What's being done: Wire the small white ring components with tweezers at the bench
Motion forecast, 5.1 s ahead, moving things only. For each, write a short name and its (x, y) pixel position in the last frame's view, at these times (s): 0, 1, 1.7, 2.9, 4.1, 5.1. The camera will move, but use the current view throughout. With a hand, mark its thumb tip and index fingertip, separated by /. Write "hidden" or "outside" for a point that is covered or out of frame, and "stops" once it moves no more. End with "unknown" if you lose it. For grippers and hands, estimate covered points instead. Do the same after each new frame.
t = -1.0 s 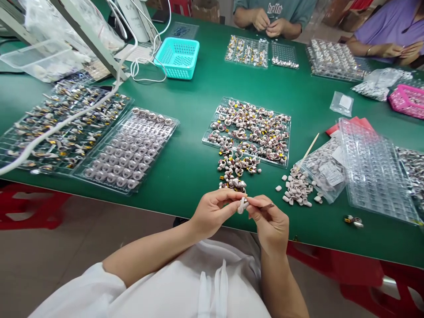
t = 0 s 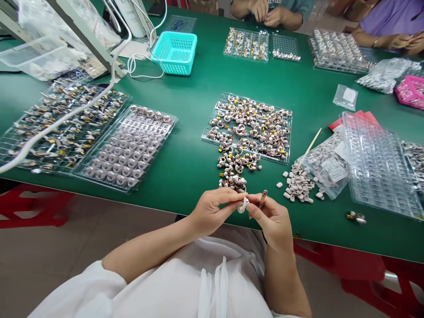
metal tweezers: (262, 201) (257, 207) (260, 209) (254, 217) (244, 240) (255, 221)
small white ring component: (244, 206) (242, 209) (254, 214) (243, 210) (234, 218) hidden
left hand: (242, 203)/(252, 198) (240, 207)/(250, 201) (249, 232)/(250, 198) (246, 231)/(249, 201) (238, 214)/(239, 215) (159, 126)/(165, 127)
right hand: (248, 205)/(245, 197) (245, 209)/(240, 203) (246, 214)/(242, 205) (242, 211)/(237, 205) (240, 219)/(237, 207) (243, 214)/(239, 205)

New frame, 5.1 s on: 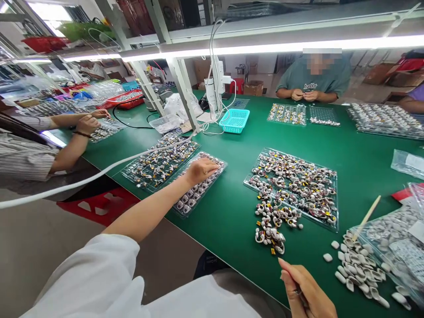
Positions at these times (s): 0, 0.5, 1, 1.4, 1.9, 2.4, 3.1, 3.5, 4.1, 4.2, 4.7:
metal tweezers: (300, 295) (321, 265) (303, 230) (320, 277) (310, 278) (314, 294) hidden hidden (303, 271) stops
small white ring component with yellow tab: hidden (278, 242) (278, 241) (297, 270) (291, 277) (289, 266) (288, 286) (286, 272) (287, 272) (287, 273) (286, 276)
left hand: (217, 170)/(220, 170) (232, 196)/(239, 194) (272, 247)/(281, 247) (284, 267)/(290, 256) (286, 272)/(286, 268) (288, 261)/(295, 256) (294, 273)/(296, 276) (291, 277)/(290, 263) (287, 273)/(283, 262) (287, 272)/(283, 263) (284, 270)/(285, 268)
right hand: (284, 279)/(280, 265) (311, 253)/(304, 243) (301, 236)/(302, 238) (307, 274)/(305, 275) (301, 282)/(295, 277) (301, 284)/(297, 273) (302, 296)/(296, 285) (299, 282)/(293, 268) (294, 273)/(288, 269) stops

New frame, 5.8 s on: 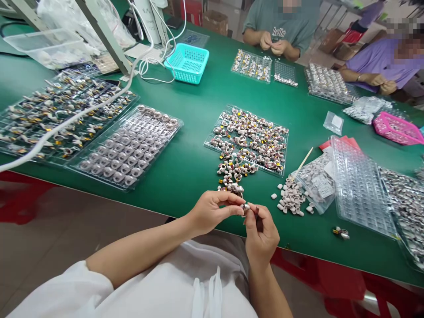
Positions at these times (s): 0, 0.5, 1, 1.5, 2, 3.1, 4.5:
metal tweezers: (257, 216) (257, 224) (258, 224) (257, 225) (257, 224) (256, 223) hidden
small white ring component with yellow tab: (246, 208) (243, 210) (242, 211) (241, 212) (242, 211) (242, 209) (230, 226)
left hand: (244, 211)/(244, 205) (242, 213)/(246, 207) (243, 214)/(244, 208) (242, 215)/(243, 212) (244, 214)/(246, 210) (244, 211)/(245, 208) (229, 231)/(226, 220)
right hand: (248, 214)/(248, 209) (245, 217)/(244, 214) (243, 217)/(242, 210) (243, 218)/(242, 212) (244, 217)/(240, 211) (245, 213)/(242, 210) (225, 236)/(228, 228)

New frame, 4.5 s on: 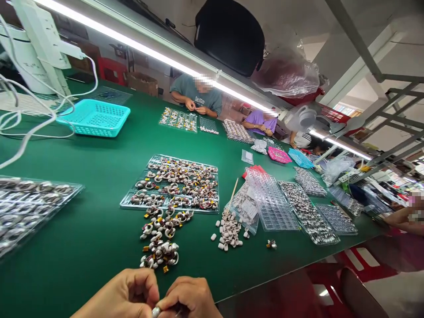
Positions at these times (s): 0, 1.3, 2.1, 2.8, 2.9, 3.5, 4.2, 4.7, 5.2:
metal tweezers: hidden hidden (188, 276) (192, 265) (192, 266) (195, 264) (187, 271) (187, 271) (192, 270)
small white ring component with yellow tab: (156, 311) (160, 307) (166, 279) (171, 273) (171, 274) (171, 271) (171, 272) (167, 275) (170, 279)
left hand: outside/(152, 304) (166, 303)/(169, 295) (163, 280)/(173, 273) (167, 272)/(175, 263) (167, 273)/(174, 264) (174, 268)/(172, 265) (171, 271)/(175, 267) (174, 273)/(172, 271) (177, 275)/(176, 269)
right hand: outside/(154, 316) (176, 286)/(154, 291) (179, 277)/(173, 284) (181, 270)/(180, 273) (181, 269)/(180, 271) (183, 267)/(182, 272) (180, 274)/(176, 275) (176, 281)/(175, 278) (179, 280)/(177, 276)

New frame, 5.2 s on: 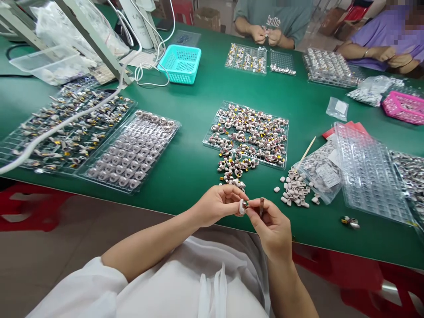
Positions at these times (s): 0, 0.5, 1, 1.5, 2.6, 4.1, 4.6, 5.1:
metal tweezers: (261, 208) (256, 215) (256, 211) (255, 213) (253, 201) hidden hidden (235, 225)
left hand: (251, 207)/(248, 202) (251, 208)/(246, 205) (249, 205)/(243, 202) (248, 210)/(247, 206) (239, 207)/(242, 204) (242, 205)/(236, 201) (243, 201)/(237, 200) (245, 203)/(245, 197)
right hand: (249, 211)/(248, 207) (247, 216)/(244, 211) (246, 211)/(242, 206) (245, 211)/(243, 212) (244, 202)/(243, 204) (246, 212)/(240, 207) (242, 209)/(238, 204) (241, 216)/(240, 211)

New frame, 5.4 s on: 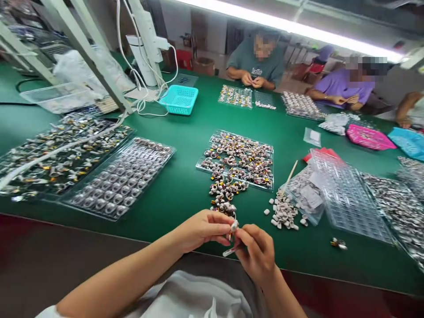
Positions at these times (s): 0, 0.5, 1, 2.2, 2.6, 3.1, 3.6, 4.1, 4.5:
metal tweezers: (232, 251) (232, 253) (256, 239) (271, 252) (268, 250) (265, 246) (264, 247) (252, 235) (253, 231)
right hand: (238, 240)/(234, 231) (237, 242)/(230, 232) (248, 238)/(245, 230) (254, 246)/(257, 239) (250, 243)/(252, 236) (247, 240)/(248, 235) (249, 241)/(248, 236) (233, 233)/(233, 223) (236, 229)/(237, 226)

